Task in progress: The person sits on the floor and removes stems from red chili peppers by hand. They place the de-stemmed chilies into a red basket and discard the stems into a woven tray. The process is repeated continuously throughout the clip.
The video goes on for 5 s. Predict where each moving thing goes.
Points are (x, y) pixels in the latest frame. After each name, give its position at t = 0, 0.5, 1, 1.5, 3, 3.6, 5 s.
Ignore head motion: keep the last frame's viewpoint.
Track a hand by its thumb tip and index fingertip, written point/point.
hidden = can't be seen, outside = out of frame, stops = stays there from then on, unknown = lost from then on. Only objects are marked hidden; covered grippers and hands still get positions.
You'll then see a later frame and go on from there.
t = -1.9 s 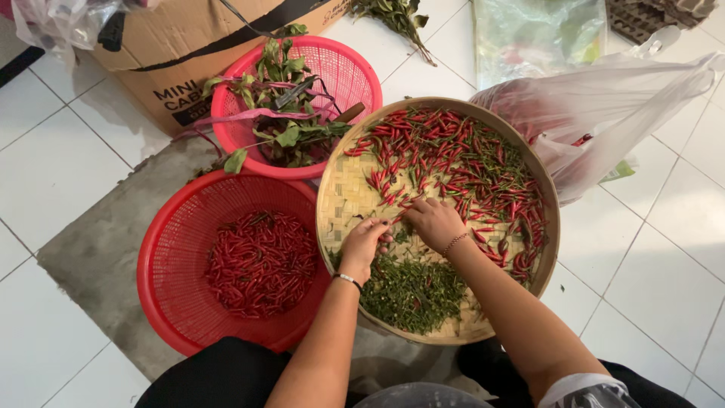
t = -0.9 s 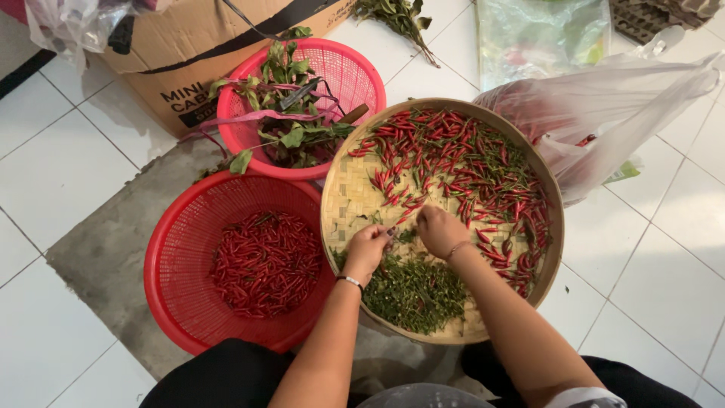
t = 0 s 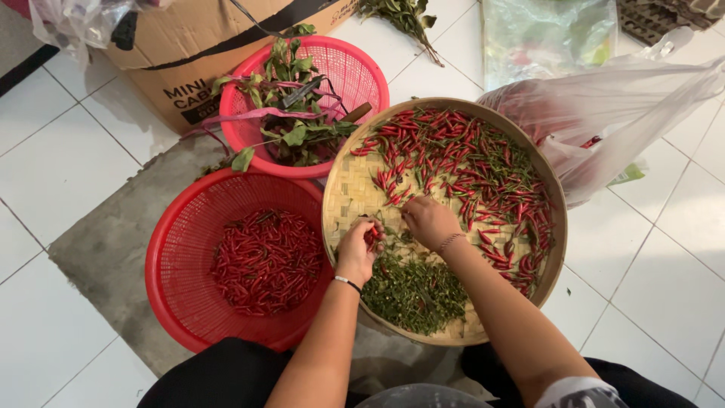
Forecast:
handful of red chilies: (373, 235) (387, 244) (379, 242) (388, 243) (379, 245) (375, 241) hidden
left hand: (368, 224)/(374, 225) (398, 233)/(402, 237) (379, 222)/(383, 232) (403, 232)/(405, 233) (385, 225)/(388, 221) (377, 223)/(387, 225) (352, 218)/(338, 198)
right hand: (404, 215)/(405, 209) (401, 224)/(404, 231) (416, 205)/(419, 201) (404, 221)/(404, 227) (409, 212)/(414, 217) (408, 201)/(408, 195) (406, 201)/(409, 196)

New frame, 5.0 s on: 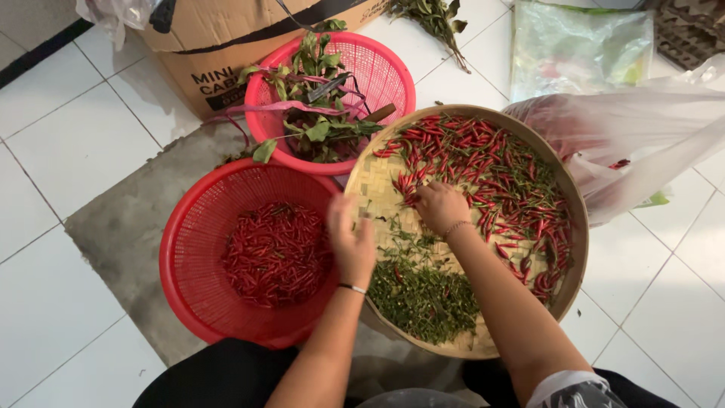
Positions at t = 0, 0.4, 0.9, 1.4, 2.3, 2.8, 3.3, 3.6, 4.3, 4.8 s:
left hand: (366, 215)/(354, 194) (409, 219)/(406, 212) (415, 223)/(415, 216) (390, 221)/(398, 220) (394, 217)/(395, 213) (383, 218)/(389, 210) (397, 223)/(398, 228) (389, 221)/(393, 214) (378, 215)/(389, 215) (395, 217)/(395, 213)
right hand: (419, 202)/(423, 198) (421, 207)/(426, 206) (423, 217)/(419, 216) (423, 204)/(421, 202) (410, 225)/(408, 218) (411, 204)/(409, 200) (403, 215)/(405, 211) (418, 190)/(414, 180) (405, 195)/(416, 191) (402, 230)/(414, 232)

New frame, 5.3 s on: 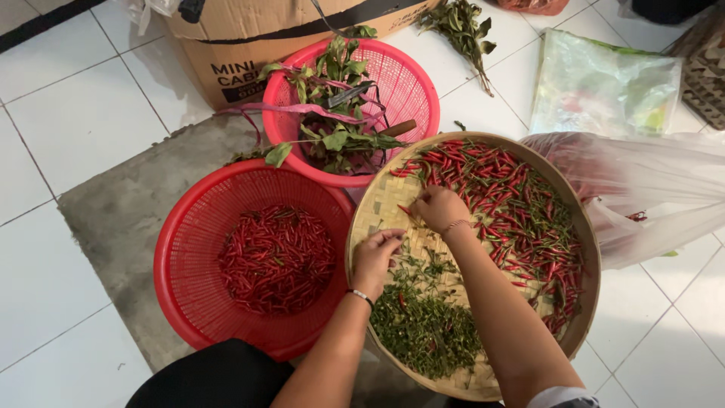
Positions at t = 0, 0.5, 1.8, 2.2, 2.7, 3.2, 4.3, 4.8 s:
handful of red chilies: (387, 249) (393, 249) (381, 252) (392, 263) hidden hidden hidden hidden
left hand: (398, 239)/(404, 234) (408, 248)/(412, 242) (380, 235)/(387, 233) (390, 247)/(394, 245) (358, 225)/(333, 197) (426, 293)/(421, 260) (401, 259)/(401, 258) (432, 253)/(436, 251)
right hand: (419, 202)/(423, 200) (420, 224)/(422, 235) (403, 236)/(404, 231) (412, 250)/(415, 246) (513, 238)/(515, 220) (459, 202)/(460, 162) (445, 261)/(448, 253) (436, 262)/(439, 256)

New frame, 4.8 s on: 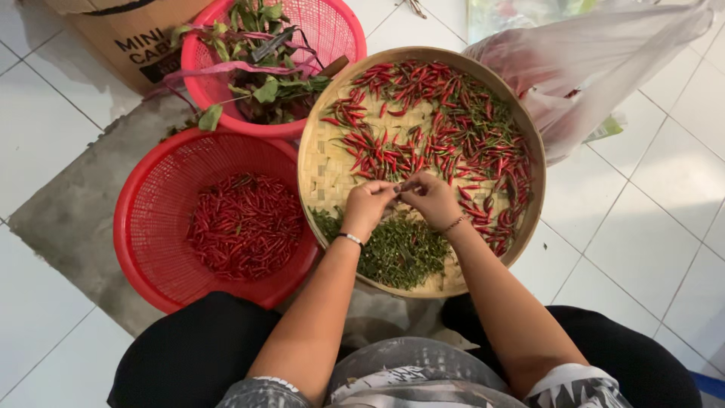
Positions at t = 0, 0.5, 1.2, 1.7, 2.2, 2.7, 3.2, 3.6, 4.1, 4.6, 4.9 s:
handful of red chilies: hidden hidden (383, 206) (384, 207) (372, 205) (377, 205) (369, 201) (362, 198) (364, 198) (357, 204) (353, 207)
left hand: (395, 189)/(399, 187) (392, 203)/(395, 203) (395, 201)/(397, 195) (396, 201)/(395, 201) (373, 184)/(381, 186) (390, 204)/(389, 205) (385, 199)/(388, 198) (371, 197)/(368, 202) (372, 189)/(375, 196) (370, 187)/(375, 190) (351, 189)/(358, 191)
right hand: (401, 197)/(404, 191) (406, 204)/(404, 207) (429, 180)/(431, 180) (402, 191)/(403, 194) (402, 189)/(410, 188) (399, 196)/(400, 195) (392, 190)/(391, 190) (405, 194)/(406, 191) (398, 193)/(402, 191) (381, 205)/(381, 201) (381, 192)/(388, 187)

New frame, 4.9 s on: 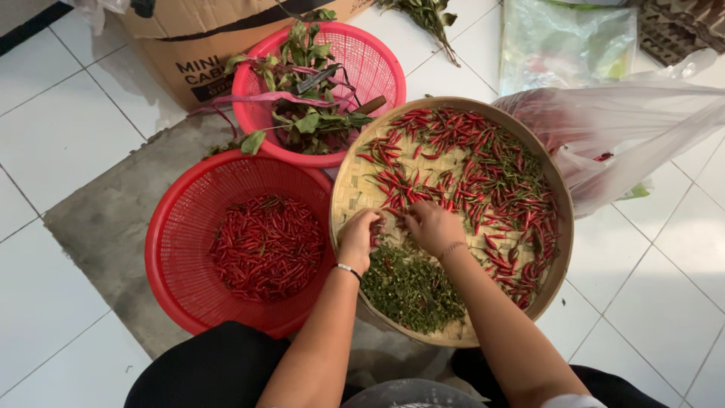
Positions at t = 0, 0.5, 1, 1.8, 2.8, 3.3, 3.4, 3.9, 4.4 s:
left hand: (374, 213)/(381, 216) (405, 225)/(403, 221) (397, 218)/(403, 216) (397, 224)/(395, 223) (385, 213)/(388, 216) (376, 214)/(380, 215) (379, 213)/(382, 213) (399, 225)/(402, 226) (386, 215)/(388, 220)
right hand: (404, 219)/(411, 215) (408, 212)/(407, 215) (421, 229)/(420, 228) (413, 227)/(417, 223) (397, 221)/(400, 217) (411, 206)/(414, 204) (405, 200)/(410, 196) (405, 219)/(404, 220) (413, 194)/(422, 193)

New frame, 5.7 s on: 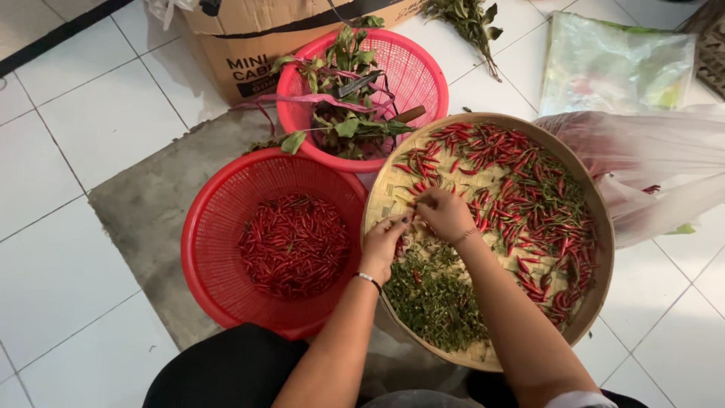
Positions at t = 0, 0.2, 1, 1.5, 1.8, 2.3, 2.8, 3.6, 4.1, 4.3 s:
handful of red chilies: (400, 243) (401, 238) (399, 239) (360, 221) hidden hidden hidden hidden hidden hidden
red chili pepper: hidden hidden hidden hidden hidden hidden hidden (419, 227) (417, 236) (422, 244)
left hand: (403, 221)/(409, 220) (418, 231)/(421, 234) (404, 230)/(410, 226) (373, 213)/(374, 213) (335, 211)/(310, 204) (422, 243)/(422, 235) (409, 236)/(413, 231) (396, 227)/(401, 231) (412, 228)/(416, 230) (418, 238)/(421, 239)
right hand: (421, 206)/(420, 203) (424, 225)/(421, 232) (418, 216)/(418, 219) (413, 206)/(414, 204) (409, 189)/(412, 186) (433, 224)/(428, 230) (431, 226)/(431, 224) (426, 233)/(432, 228) (426, 240)/(427, 237) (433, 254)/(433, 251)

